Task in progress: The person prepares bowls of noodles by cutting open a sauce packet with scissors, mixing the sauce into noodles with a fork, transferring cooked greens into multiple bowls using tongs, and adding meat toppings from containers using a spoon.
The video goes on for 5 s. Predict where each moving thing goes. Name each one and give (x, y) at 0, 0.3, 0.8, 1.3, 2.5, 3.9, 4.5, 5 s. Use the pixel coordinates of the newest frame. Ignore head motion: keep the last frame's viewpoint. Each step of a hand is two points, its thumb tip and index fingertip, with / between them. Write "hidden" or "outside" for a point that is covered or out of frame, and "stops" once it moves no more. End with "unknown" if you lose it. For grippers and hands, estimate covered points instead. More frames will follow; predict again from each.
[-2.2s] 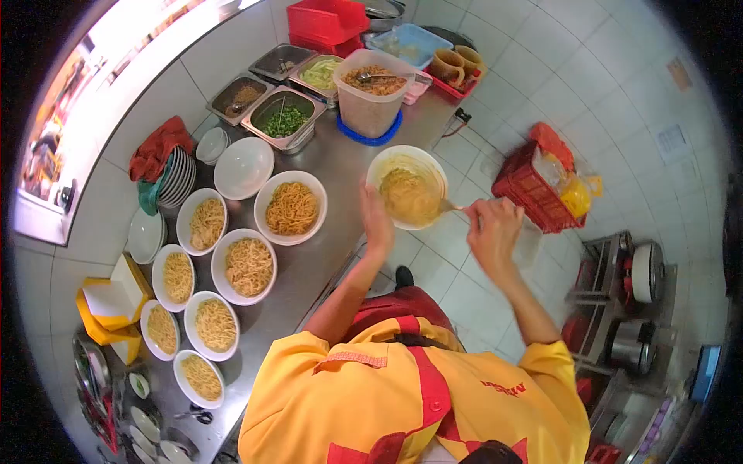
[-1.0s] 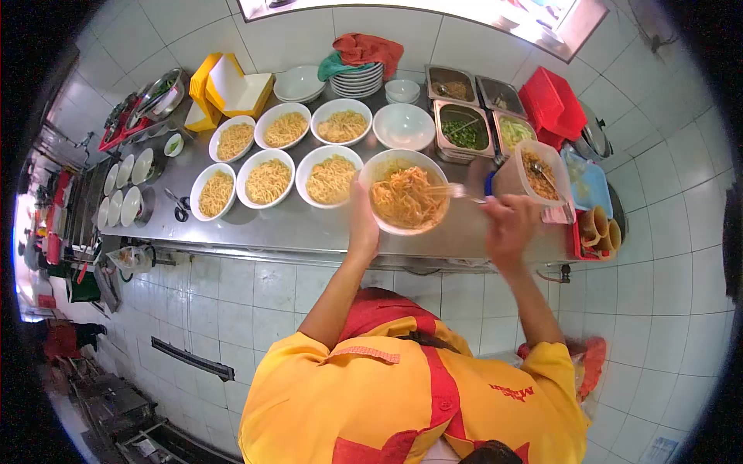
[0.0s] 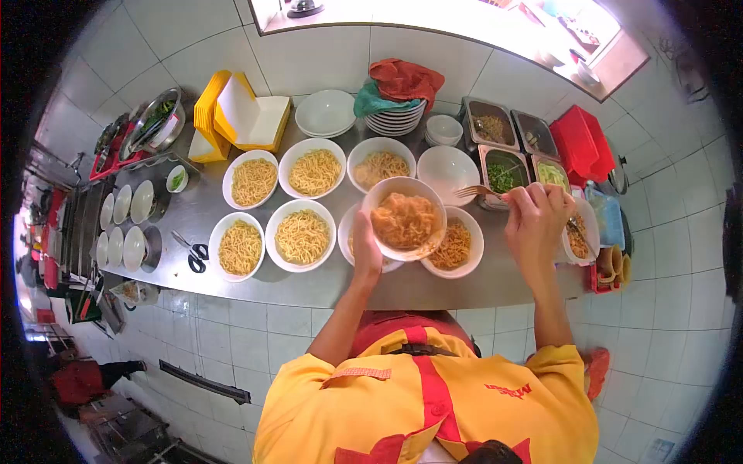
white mixing bowl: (404, 219) (423, 206) (434, 184) (444, 171) (469, 155) (482, 155) (479, 146) (474, 140)
metal fork: (488, 191) (480, 191) (474, 192) (489, 158) (481, 163) (493, 160) hidden hidden
portion of sauced noodles: (404, 220) (425, 211) (424, 192) (439, 180) (443, 181) stops
left hand: (361, 212)/(378, 197) (379, 197)/(391, 182) (397, 180)/(402, 169) (412, 160)/(415, 149) (454, 158)/(465, 142) (460, 151)/(467, 136) (461, 144)/(466, 126) (459, 140)/(457, 118)
right hand: (511, 198)/(512, 199) (488, 191)/(495, 196) (484, 184)/(487, 184) (498, 156)/(501, 159) (478, 169)/(480, 167) (486, 168)/(485, 167) stops

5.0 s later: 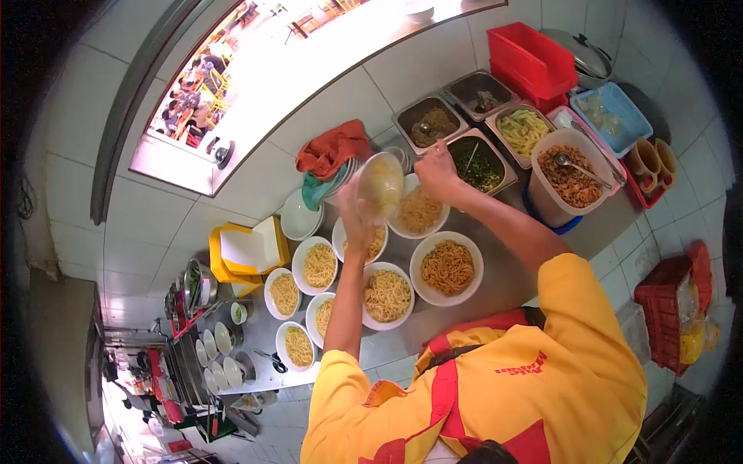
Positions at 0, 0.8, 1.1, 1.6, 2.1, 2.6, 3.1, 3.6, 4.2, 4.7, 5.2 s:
white mixing bowl: (380, 187) (390, 176) (389, 183) (289, 331) (249, 356) (237, 348) stops
metal fork: hidden (420, 174) (417, 170) (412, 163) (247, 357) (237, 344) stops
steel bowl of cooked greens: (196, 285) (196, 285) (196, 285) (196, 285) (196, 285) (197, 287) (221, 312) (281, 366) (267, 369) (265, 368) (259, 369)
metal tongs: hidden hidden hidden hidden (199, 293) (199, 293) (214, 334) (278, 384) (262, 381) (229, 375) (236, 362)
left hand: (365, 199)/(357, 175) (375, 187)/(368, 164) (380, 185)/(370, 167) (271, 362)/(276, 348) (244, 371)/(249, 366) (246, 376)/(251, 373) (255, 364)/(250, 361) (267, 374)/(263, 369) (254, 390)/(259, 388) (252, 383)/(256, 383) (247, 381)/(249, 384)
right hand: (430, 178)/(431, 177) (430, 169)/(431, 163) (411, 173)/(412, 172) (422, 154)/(420, 150) (251, 356)/(254, 358) (194, 291)/(206, 283) (218, 309)/(227, 312) (268, 375)/(275, 379) (273, 378)/(281, 379) (239, 378)/(235, 372) (245, 357)/(247, 352)

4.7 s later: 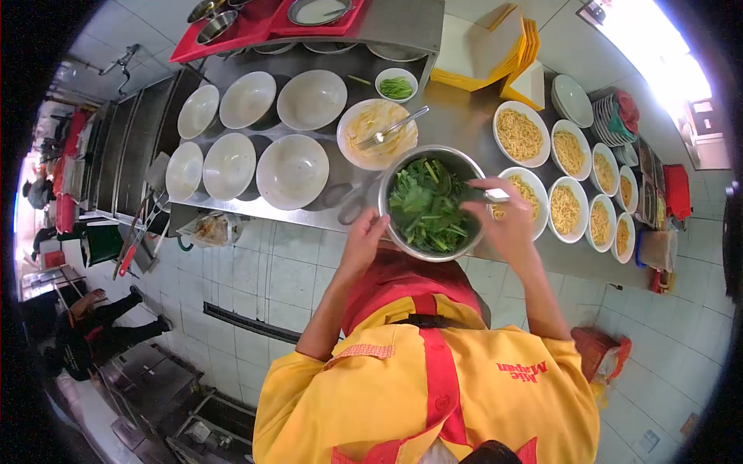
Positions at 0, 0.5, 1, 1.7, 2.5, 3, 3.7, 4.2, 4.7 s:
steel bowl of cooked greens: (431, 203) (435, 199) (445, 198) (445, 197) (448, 193) (444, 191) (447, 190) (439, 191) (437, 192)
metal tongs: (478, 194) (496, 177) (455, 218) (481, 227) (513, 175) (547, 186) (492, 184) (576, 182) (557, 183)
bunch of green stalks: hidden hidden hidden hidden hidden hidden (427, 186) (523, 180) (513, 182)
left hand: (386, 217)/(390, 218) (390, 210)/(392, 218) (405, 212)/(401, 223) (406, 215)/(407, 224) (415, 210)/(418, 214) (408, 207)/(413, 204) (410, 208)/(413, 208) (400, 201)/(401, 208) (396, 204)/(399, 205)
right hand: (474, 209)/(476, 191) (506, 180)/(509, 173) (450, 223)/(451, 216) (472, 232)/(477, 221) (499, 189)/(502, 183) (551, 183)/(552, 178) (500, 182)/(501, 179) (571, 181)/(568, 180) (549, 186)/(546, 179)

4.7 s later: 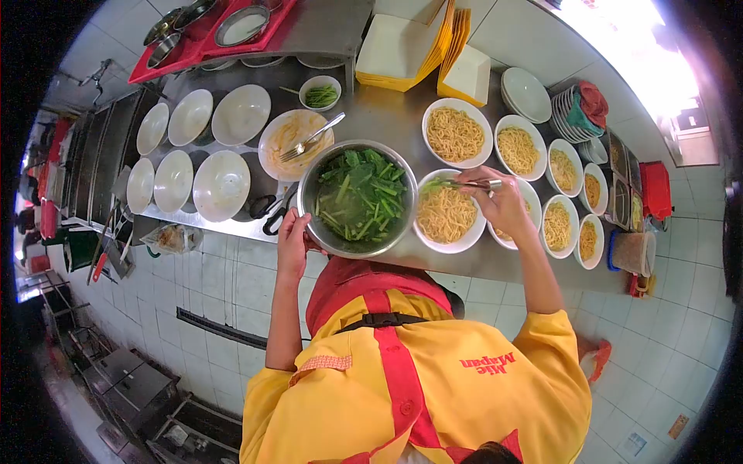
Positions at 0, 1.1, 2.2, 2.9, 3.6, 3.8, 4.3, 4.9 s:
steel bowl of cooked greens: (358, 200) (358, 199) (353, 196) (358, 197) (356, 197) (356, 198) (357, 198) (342, 223)
metal tongs: (470, 184) (493, 140) (352, 209) (456, 117) (359, 199) (396, 170) (453, 111) (473, 160)
bunch of green stalks: hidden (461, 125) (437, 114) stops
left hand: (305, 215)/(308, 216) (305, 212)/(308, 216) (311, 212)/(316, 212) (308, 212)/(308, 216) (310, 213)/(310, 223) (310, 216)/(313, 215) (309, 212)/(310, 221) (286, 225)/(288, 240)
right hand: (465, 189)/(463, 181) (496, 147)/(492, 133) (369, 210)/(343, 198) (467, 125)/(448, 108) (352, 206)/(349, 200) (396, 168)/(394, 168) (459, 120)/(447, 110) (476, 157)/(478, 150)

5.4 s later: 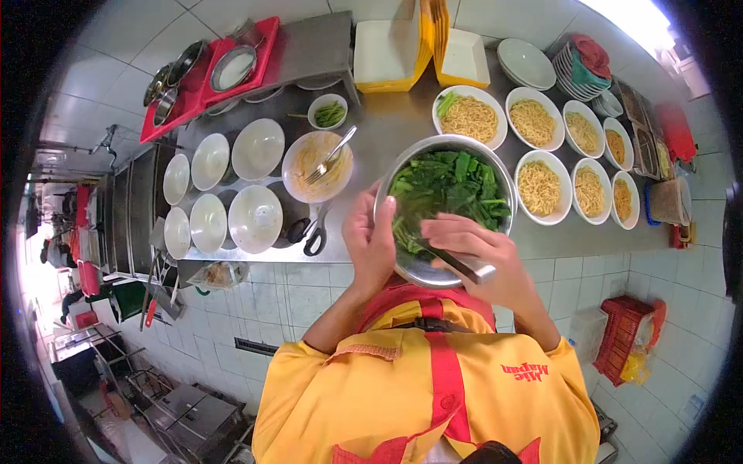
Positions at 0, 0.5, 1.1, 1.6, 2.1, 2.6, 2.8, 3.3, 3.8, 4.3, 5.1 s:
steel bowl of cooked greens: (445, 211) (527, 192) (498, 203) (491, 196) (511, 168) (547, 153) (546, 158) (516, 168) (511, 172) (531, 170) (523, 180)
metal tongs: (447, 258) (580, 182) (563, 83) (540, 95) (592, 87) (591, 165) (573, 164) (620, 101) (599, 133) (579, 161) (620, 107)
bunch of green stalks: hidden (514, 203) (524, 103) (520, 104) (525, 102) stops
bunch of green stalks: hidden hidden hidden hidden hidden hidden hidden (577, 112) (560, 168) hidden hidden
left hand: (388, 198)/(391, 203) (478, 199)/(478, 227) (449, 224)/(449, 254) (437, 219)/(445, 241) (459, 173)/(463, 201) (506, 145)/(510, 168) (504, 156)/(509, 167) (465, 171)/(469, 193) (459, 180)/(465, 205) (488, 175)/(494, 196) (476, 183)/(482, 200)
right hand: (440, 265)/(435, 241) (583, 178)/(581, 172) (562, 81)/(563, 83) (545, 102)/(540, 98) (591, 91)/(590, 83) (585, 170)/(592, 153) (565, 174)/(569, 164) (640, 100)/(633, 93) (608, 125)/(603, 121) (579, 159)/(575, 156) (620, 108)/(619, 96)

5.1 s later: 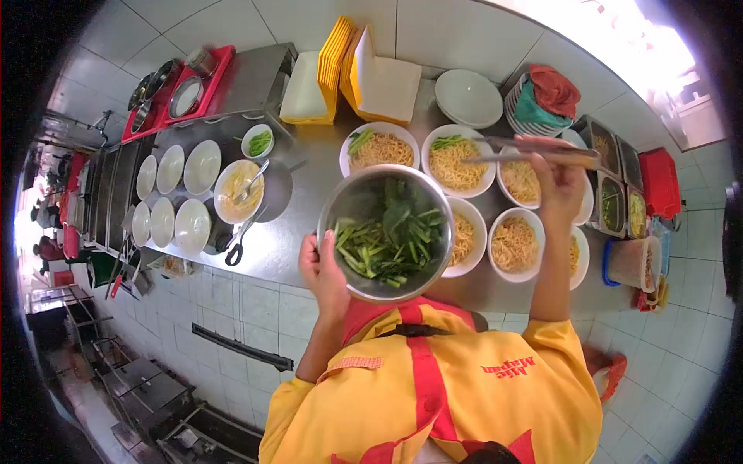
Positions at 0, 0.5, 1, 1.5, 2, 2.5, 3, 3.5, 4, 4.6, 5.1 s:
steel bowl of cooked greens: (385, 233) (394, 241) (375, 240) (321, 252) (339, 254) (401, 233) (421, 250) (446, 241) (445, 288) (453, 288) (454, 271)
metal tongs: (531, 153) (402, 277) (467, 226) (452, 202) (479, 215) (428, 273) (403, 285) (521, 217) (564, 148) (551, 148) (565, 151)
bunch of green stalks: hidden hidden (402, 243) (438, 214) (437, 222) hidden hidden hidden hidden hidden hidden
bunch of green stalks: hidden hidden hidden hidden hidden hidden hidden (455, 226) (544, 159) (533, 162) (535, 163)
left hand: (327, 233)/(329, 250) (344, 239)/(344, 262) (315, 241)/(316, 243) (262, 268)/(266, 289) (280, 267)/(283, 290) (344, 231)/(345, 251) (372, 232)/(365, 251) (385, 226)/(387, 235) (392, 321)/(396, 341) (401, 318)/(403, 340) (400, 293)/(400, 316)
right hand: (528, 155)/(532, 138) (383, 274)/(394, 260) (488, 217)/(481, 213) (450, 214)/(445, 207) (462, 220)/(458, 208) (414, 277)/(434, 253) (402, 280)/(395, 267) (540, 214)/(534, 209) (563, 154)/(561, 151) (548, 152)/(547, 147) (563, 152)/(564, 147)

